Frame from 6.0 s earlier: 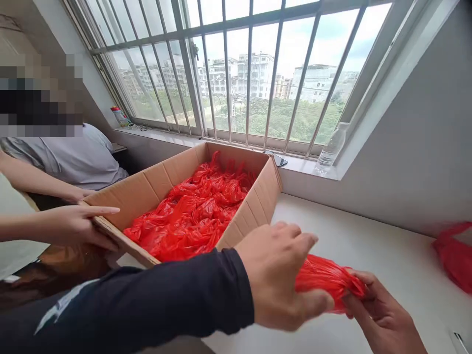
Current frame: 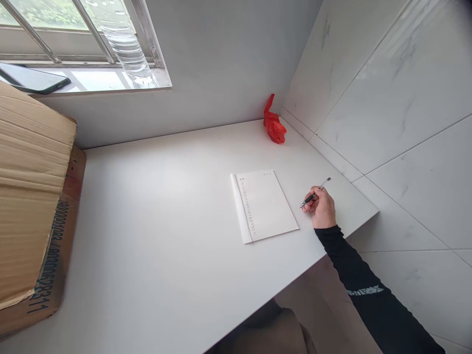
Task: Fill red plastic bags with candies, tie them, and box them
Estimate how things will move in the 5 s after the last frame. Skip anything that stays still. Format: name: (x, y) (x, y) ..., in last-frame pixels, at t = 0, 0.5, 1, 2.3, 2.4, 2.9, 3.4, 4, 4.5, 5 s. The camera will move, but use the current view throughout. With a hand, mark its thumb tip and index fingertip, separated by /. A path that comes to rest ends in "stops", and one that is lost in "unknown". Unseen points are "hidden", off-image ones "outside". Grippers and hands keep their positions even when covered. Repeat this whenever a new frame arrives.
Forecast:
black and clear pen: (315, 193) (316, 191) (322, 193) (268, 175) (269, 176) (269, 174) (270, 174) (270, 173) (270, 173) (275, 172)
right hand: (315, 190)/(313, 193) (316, 190)/(312, 191) (313, 190)/(308, 189) (252, 179)/(251, 180) (253, 178)/(251, 180) (254, 179)/(252, 180) (254, 179)/(252, 181) (255, 178)/(253, 181) (255, 178)/(254, 181) (258, 174)/(259, 174)

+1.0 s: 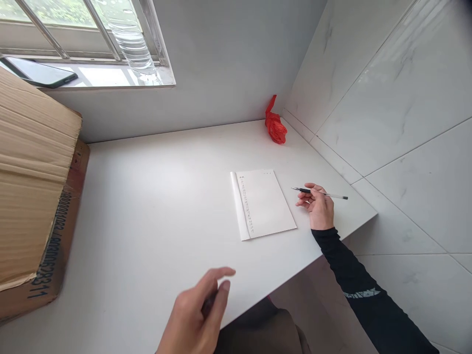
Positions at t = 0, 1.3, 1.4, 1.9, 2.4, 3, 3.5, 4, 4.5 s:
black and clear pen: (319, 193) (257, 164) (258, 165) (258, 164) (258, 164) (258, 164) (258, 163) (261, 160) (244, 164)
left hand: (223, 268)/(227, 262) (230, 208)/(240, 205) (230, 209)/(240, 205) (230, 209)/(240, 205) (230, 210)/(240, 205) (229, 210)/(240, 205) (230, 210)/(241, 205) (224, 203)/(226, 194) (232, 201)/(230, 198)
right hand: (311, 189)/(306, 188) (251, 177)/(250, 179) (252, 176)/(250, 178) (253, 177)/(251, 179) (253, 177)/(251, 179) (254, 177)/(252, 179) (254, 177)/(253, 179) (257, 172)/(258, 172) (245, 185)/(242, 189)

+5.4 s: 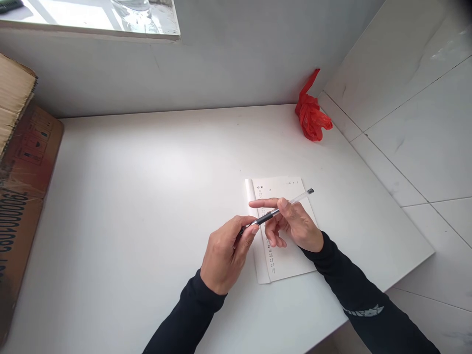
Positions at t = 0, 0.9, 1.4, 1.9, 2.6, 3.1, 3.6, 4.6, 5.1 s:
black and clear pen: (276, 210) (279, 207) (316, 166) (304, 166) (305, 176) stops
red plastic bag of candies: (312, 116) (312, 116) (312, 116) (312, 116) (306, 111) (277, 160) (175, 331) outside hidden
left hand: (253, 227)/(257, 228) (250, 228)/(258, 219) (237, 219)/(246, 208) (238, 216)/(243, 206) (236, 216)/(243, 206) (229, 226)/(239, 212) (174, 305)/(179, 289) outside outside
right hand: (279, 199)/(248, 205) (296, 188)/(278, 200) (316, 172)/(312, 164) (305, 176)/(301, 168) (297, 124)/(307, 115) unknown

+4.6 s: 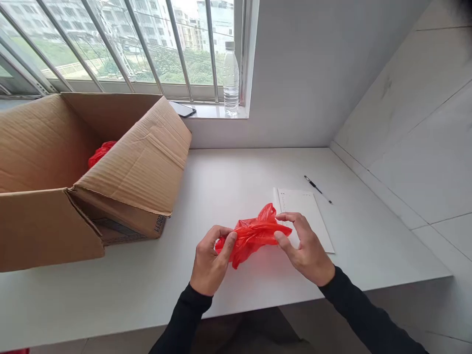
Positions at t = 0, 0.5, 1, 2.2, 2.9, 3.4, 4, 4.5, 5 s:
red plastic bag of candies: (252, 236) (260, 233) (262, 231) (228, 254) (226, 256) (224, 256) (224, 251) (226, 251) (230, 252)
left hand: (234, 233)/(235, 240) (241, 241)/(235, 223) (210, 252)/(209, 245) (190, 243)/(200, 257) (202, 251)/(194, 221) (205, 253)/(190, 221) (201, 253)/(185, 221) (200, 251)/(180, 220) (207, 253)/(188, 219)
right hand: (276, 231)/(275, 219) (284, 226)/(285, 224) (331, 219)/(305, 228) (259, 278)/(245, 275) (239, 248)/(237, 250) (233, 242)/(230, 242) (241, 247)/(237, 248) (252, 245)/(249, 246) (241, 244)/(238, 240)

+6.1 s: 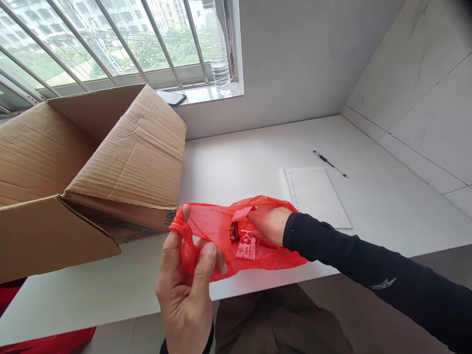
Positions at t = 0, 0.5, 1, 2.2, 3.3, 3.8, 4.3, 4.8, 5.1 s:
red plastic bag of candies: (237, 238) (237, 238) (237, 238) (241, 236) (248, 235) (252, 238) (255, 247) (253, 245) (257, 241)
left hand: (209, 244)/(185, 209) (211, 244)/(188, 211) (213, 243)/(189, 208) (212, 252)/(188, 219) (217, 249)/(193, 216) (222, 250)/(201, 218) (228, 259)/(205, 226) (226, 254)/(207, 224) (228, 254)/(207, 222)
right hand: (253, 231)/(255, 230) (245, 217)/(248, 227) (255, 242)/(257, 245) (261, 216)/(258, 222) (280, 217)/(274, 223) (310, 228)/(293, 231) (277, 243)/(265, 235) (268, 237)/(261, 234) (282, 231)/(271, 224)

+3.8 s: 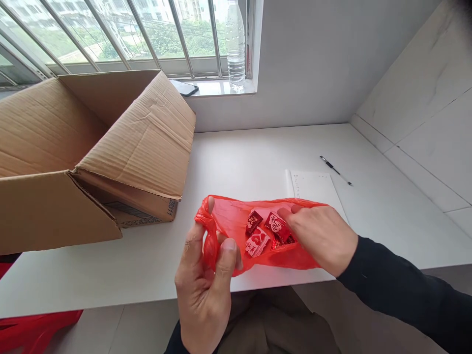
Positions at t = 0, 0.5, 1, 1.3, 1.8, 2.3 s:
left hand: (229, 241)/(211, 208) (235, 251)/(215, 216) (233, 246)/(216, 213) stops
right hand: (314, 230)/(295, 232) (278, 242)/(267, 234) (270, 236)/(263, 232) (284, 231)/(273, 223) (283, 236)/(275, 236) (278, 225)/(271, 224)

